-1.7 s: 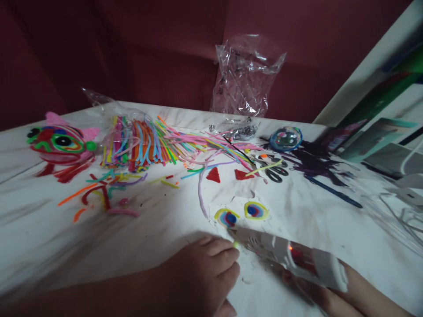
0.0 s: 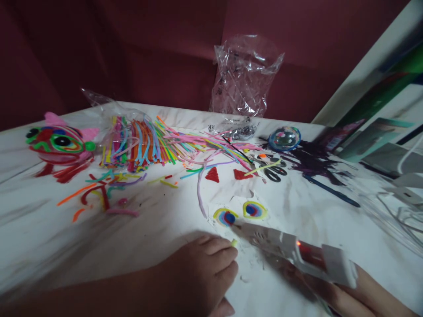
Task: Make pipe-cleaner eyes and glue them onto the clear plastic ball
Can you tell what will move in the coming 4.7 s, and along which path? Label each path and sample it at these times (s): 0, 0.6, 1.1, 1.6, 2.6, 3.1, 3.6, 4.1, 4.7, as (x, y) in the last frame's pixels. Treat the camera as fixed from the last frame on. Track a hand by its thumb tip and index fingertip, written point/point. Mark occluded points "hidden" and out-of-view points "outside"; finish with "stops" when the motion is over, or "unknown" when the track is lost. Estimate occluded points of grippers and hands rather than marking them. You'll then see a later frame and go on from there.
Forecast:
white hot glue gun: hidden (304, 245) (303, 244) (305, 244) (350, 245) (320, 211) (321, 220) stops
short yellow pipe cleaner: (234, 243) (234, 243) (234, 242) (233, 242) (234, 242) (224, 247) (247, 274) (231, 243) (227, 234)
left hand: (229, 314)/(239, 274) (232, 305)/(240, 274) (234, 304)/(239, 273) (233, 306)/(239, 272) (227, 300)/(242, 275) (215, 250)/(212, 257) (230, 274)/(227, 283) (221, 258)/(221, 264) (212, 254)/(220, 250)

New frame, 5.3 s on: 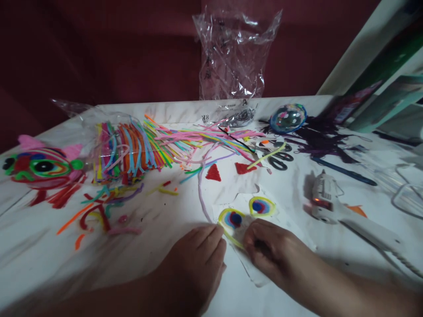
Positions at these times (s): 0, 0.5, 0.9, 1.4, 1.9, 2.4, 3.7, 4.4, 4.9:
short yellow pipe cleaner: (233, 240) (233, 239) (232, 238) (231, 238) (234, 235) (233, 230) stops
left hand: (222, 262)/(229, 246) (224, 261)/(231, 244) (224, 264)/(229, 246) (226, 261)/(229, 247) (224, 261)/(229, 241) (226, 261)/(232, 239) (231, 265)/(235, 235) stops
right hand: (251, 245)/(254, 255) (249, 243)/(250, 253) (248, 244)/(251, 254) (247, 245)/(250, 254) (246, 236)/(249, 246) (246, 225)/(249, 236) (254, 226)/(252, 235) (249, 216)/(248, 223) (252, 220)/(246, 224)

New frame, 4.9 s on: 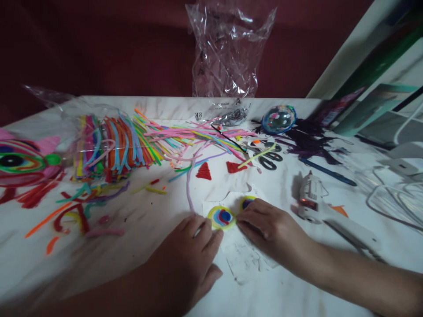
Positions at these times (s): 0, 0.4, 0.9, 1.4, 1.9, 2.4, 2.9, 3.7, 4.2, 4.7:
right hand: (240, 220)/(235, 225) (241, 224)/(237, 230) (240, 224)/(233, 226) (243, 229)/(234, 226) (241, 231)/(234, 228) (241, 229)/(235, 230) (236, 221)/(233, 225) (233, 220)/(233, 226) stops

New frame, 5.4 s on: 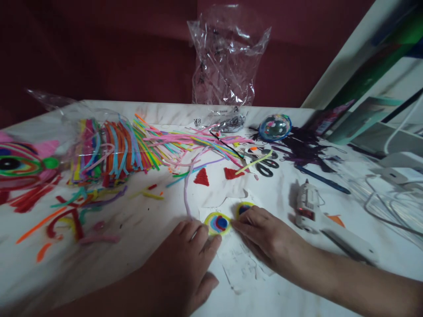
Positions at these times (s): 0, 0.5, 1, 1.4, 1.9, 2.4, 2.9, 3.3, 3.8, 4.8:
short yellow pipe cleaner: (219, 233) (219, 234) (219, 234) (216, 236) (213, 231) (210, 226) (215, 233) (218, 235) (218, 235) (209, 205)
white paper with pipe-cleaner eyes: (239, 243) (239, 243) (239, 243) (239, 243) (239, 243) (240, 249) (245, 253) (244, 253) (247, 253) (237, 217)
left hand: (216, 279)/(220, 243) (216, 277)/(221, 243) (215, 276)/(221, 242) (213, 278)/(215, 251) (214, 280)/(213, 252) (216, 281)/(219, 250) (216, 283)/(218, 249) (211, 279)/(214, 259) (197, 250)/(209, 228) (208, 201)/(201, 202)
right hand: (240, 233)/(235, 238) (240, 231)/(231, 232) (241, 230)/(228, 226) (239, 237)/(229, 236) (216, 240)/(206, 231) (216, 228)/(211, 228) (223, 221)/(210, 219) (243, 203)/(223, 198) (246, 232)/(230, 202) unknown

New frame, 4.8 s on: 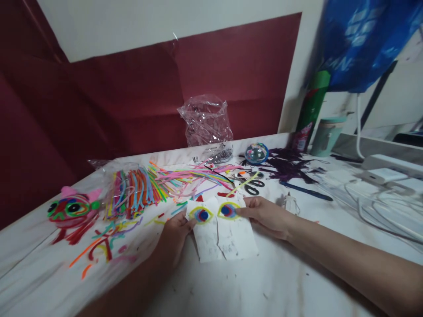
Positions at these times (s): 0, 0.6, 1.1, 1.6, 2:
left hand: (199, 218)/(196, 220) (204, 225)/(206, 216) (202, 220)/(204, 213) (202, 222)/(205, 215) (204, 225)/(206, 219)

